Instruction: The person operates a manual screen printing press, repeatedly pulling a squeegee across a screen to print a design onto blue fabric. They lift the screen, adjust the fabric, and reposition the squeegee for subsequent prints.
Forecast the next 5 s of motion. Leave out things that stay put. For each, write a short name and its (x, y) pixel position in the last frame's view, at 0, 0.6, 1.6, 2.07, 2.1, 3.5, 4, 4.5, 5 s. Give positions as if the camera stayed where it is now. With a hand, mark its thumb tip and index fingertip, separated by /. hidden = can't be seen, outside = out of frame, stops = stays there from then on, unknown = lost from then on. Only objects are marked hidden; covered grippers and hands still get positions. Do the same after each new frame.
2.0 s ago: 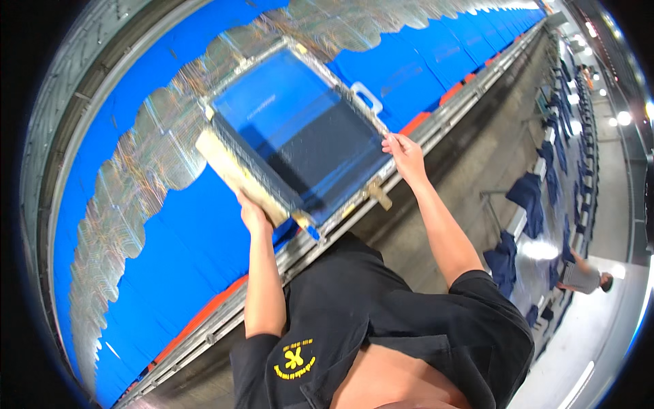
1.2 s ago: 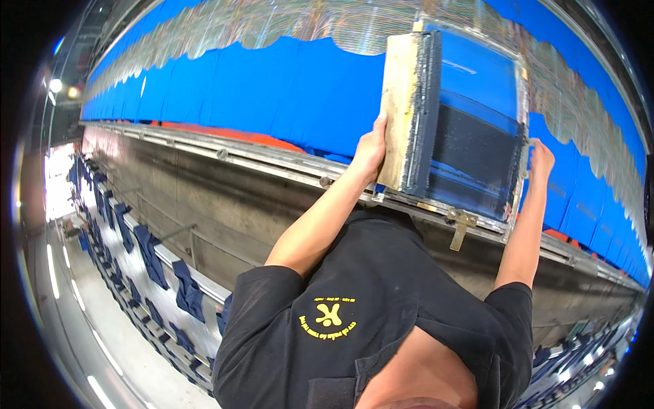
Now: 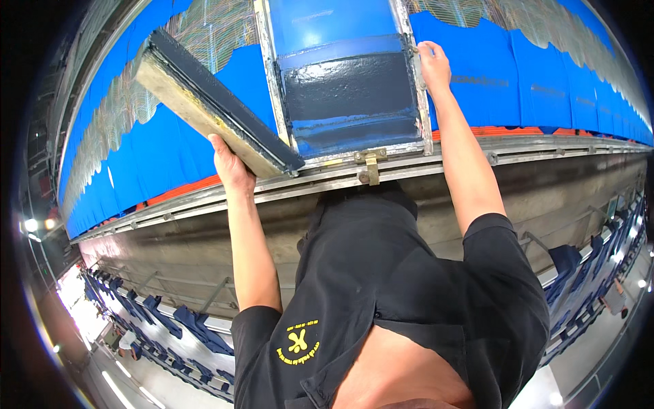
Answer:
ink-stained wooden squeegee: (215, 108) (348, 50) (341, 54) (352, 120) (353, 125) (348, 88) (350, 125) (342, 58) (350, 97)
left hand: (208, 138)/(228, 119) (311, 65)/(307, 54) (311, 68)/(292, 62) (325, 136)/(307, 125) (325, 143)/(308, 132) (320, 107)/(298, 99) (321, 143)/(296, 138) (315, 72)/(291, 70) (321, 115)/(301, 106)
right hand: (421, 43)/(424, 43) (432, 39)/(420, 42) (371, 56)/(386, 46) (391, 123)/(397, 112) (392, 130)/(398, 119) (389, 92)/(397, 83) (388, 124)/(401, 112) (376, 57)/(392, 48) (392, 97)/(400, 87)

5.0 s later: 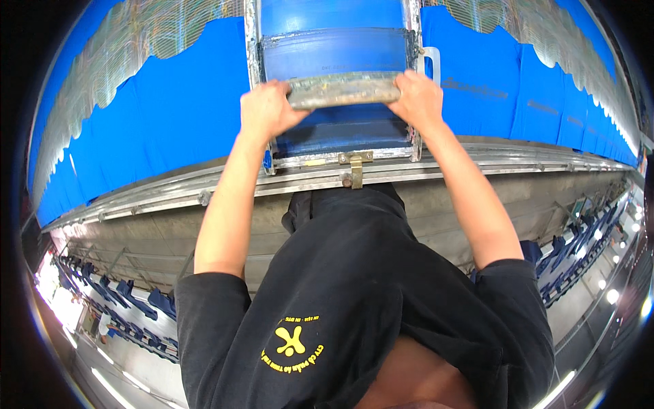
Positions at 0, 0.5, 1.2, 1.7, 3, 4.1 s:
metal-framed printing screen with blue mesh: (337, 55) (333, 42) (230, 58) (201, 84) (177, 108) (174, 106)
ink-stained wooden squeegee: (342, 91) (347, 132) (250, 148) (213, 165) (185, 106) (188, 91)
left hand: (308, 110)/(286, 97) (329, 149)/(326, 134) (253, 167)/(255, 143) (213, 180)/(213, 167) (174, 119)/(182, 101) (168, 112)/(170, 90)
right hand: (388, 95)/(400, 86) (430, 45)/(431, 41) (335, 36)/(342, 30) (284, 57)/(295, 52) (264, 57)/(263, 64) (250, 59)/(275, 46)

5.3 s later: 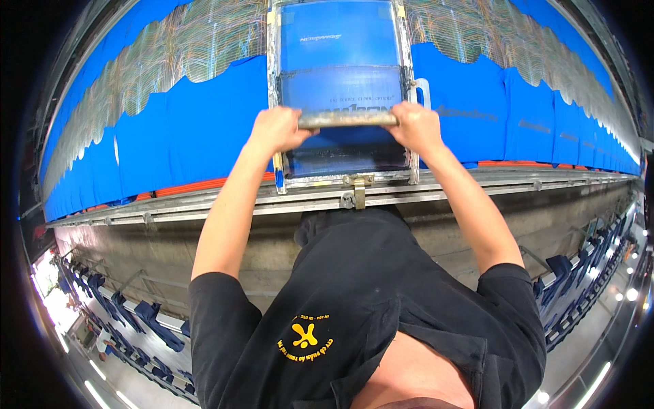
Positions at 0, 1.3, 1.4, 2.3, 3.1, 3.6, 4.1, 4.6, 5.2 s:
metal-framed printing screen with blue mesh: (341, 86) (341, 86) (341, 86) (341, 86) (327, 77) (235, 101) (231, 102) (234, 104) (234, 98)
ink-stained wooden squeegee: (345, 120) (346, 132) (346, 113) (350, 152) (325, 159) (222, 178) (211, 117) (217, 119) (213, 145)
left hand: (315, 134)/(294, 123) (315, 146)/(291, 139) (315, 128)/(290, 123) (317, 168)/(305, 152) (311, 172)/(322, 150) (213, 191)/(221, 172) (199, 129)/(210, 109) (206, 133)/(218, 113) (198, 157)/(209, 139)
right hand: (386, 126)/(397, 120) (380, 136)/(399, 128) (379, 119)/(399, 111) (390, 161)/(396, 151) (409, 66)/(410, 63) (296, 86)/(300, 81) (296, 81)/(291, 81) (295, 80)/(291, 81) (293, 77)/(289, 78)

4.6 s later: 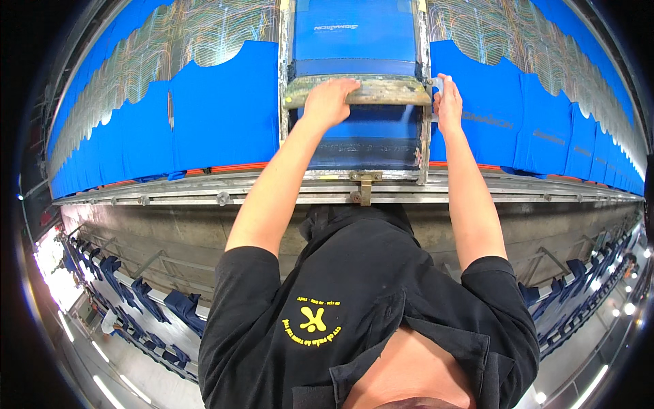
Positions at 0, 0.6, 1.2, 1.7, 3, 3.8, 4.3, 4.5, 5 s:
ink-stained wooden squeegee: (357, 91) (356, 118) (362, 71) (355, 107) (353, 104) (353, 89) (354, 76) (353, 117) (353, 155)
left hand: (339, 103)/(357, 86) (332, 128)/(351, 111) (324, 85)/(308, 76) (318, 121)/(307, 101) (325, 121)/(305, 103) (321, 103)/(295, 97) (325, 89)/(300, 82) (323, 132)/(302, 120) (327, 164)/(333, 143)
right hand: (449, 76)/(436, 75) (445, 73)/(432, 71) (402, 74)/(419, 56) (396, 117)/(399, 111) (398, 110)/(403, 102) (389, 98)/(410, 93) (387, 83)/(405, 77) (391, 122)/(403, 117) (427, 102)/(435, 97)

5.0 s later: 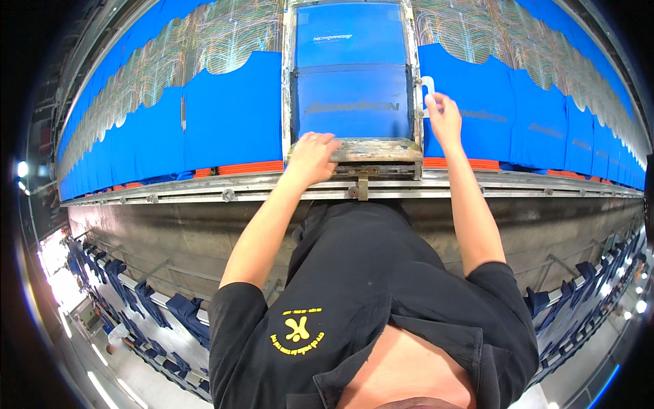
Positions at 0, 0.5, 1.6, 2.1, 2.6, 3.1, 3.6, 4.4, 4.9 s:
metal-framed printing screen with blue mesh: (353, 84) (337, 80) (244, 99) (248, 99) (243, 92) (240, 101) stops
ink-stained wooden squeegee: (356, 151) (332, 156) (226, 111) (237, 97) (237, 156) (233, 158) (223, 142) (239, 86) (223, 89)
left hand: (331, 160)/(337, 140) (319, 168)/(333, 146) (217, 119)/(227, 102) (220, 106)/(234, 91) (216, 170)/(232, 152) (213, 172)/(227, 153) (205, 155)/(217, 137) (214, 98)/(218, 83) (200, 102)/(198, 96)
right hand: (425, 100)/(432, 96) (412, 67)/(419, 59) (305, 75)/(302, 78) (308, 74)/(303, 76) (304, 91)/(299, 92) (319, 181)/(318, 188) (305, 100)/(311, 100) (292, 81)/(303, 79) (220, 92)/(233, 70)

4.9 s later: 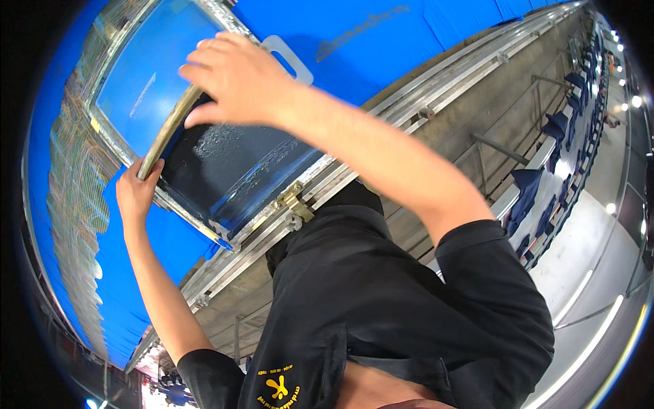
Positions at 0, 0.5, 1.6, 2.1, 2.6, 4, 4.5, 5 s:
metal-framed printing screen with blue mesh: (204, 118) (204, 118) (204, 118) (204, 118) (204, 118) (204, 118) (203, 99) (142, 178)
ink-stained wooden squeegee: (172, 123) (191, 123) (187, 110) (208, 129) (254, 186) (261, 178) (261, 198) (204, 253)
left hand: (160, 162)/(150, 160) (178, 161)/(161, 158) (172, 149)/(161, 157) (196, 171)/(178, 166) (235, 220)/(215, 209) (238, 225)/(213, 211) (261, 216)/(249, 193) (200, 280)/(184, 259)
right hand: (190, 118)/(185, 74) (232, 89)/(232, 72) (224, 77)/(233, 53) (247, 94)/(250, 74) (297, 153)/(298, 140) (261, 113)/(275, 92) (261, 23)/(267, 16) (163, 142)/(168, 125)

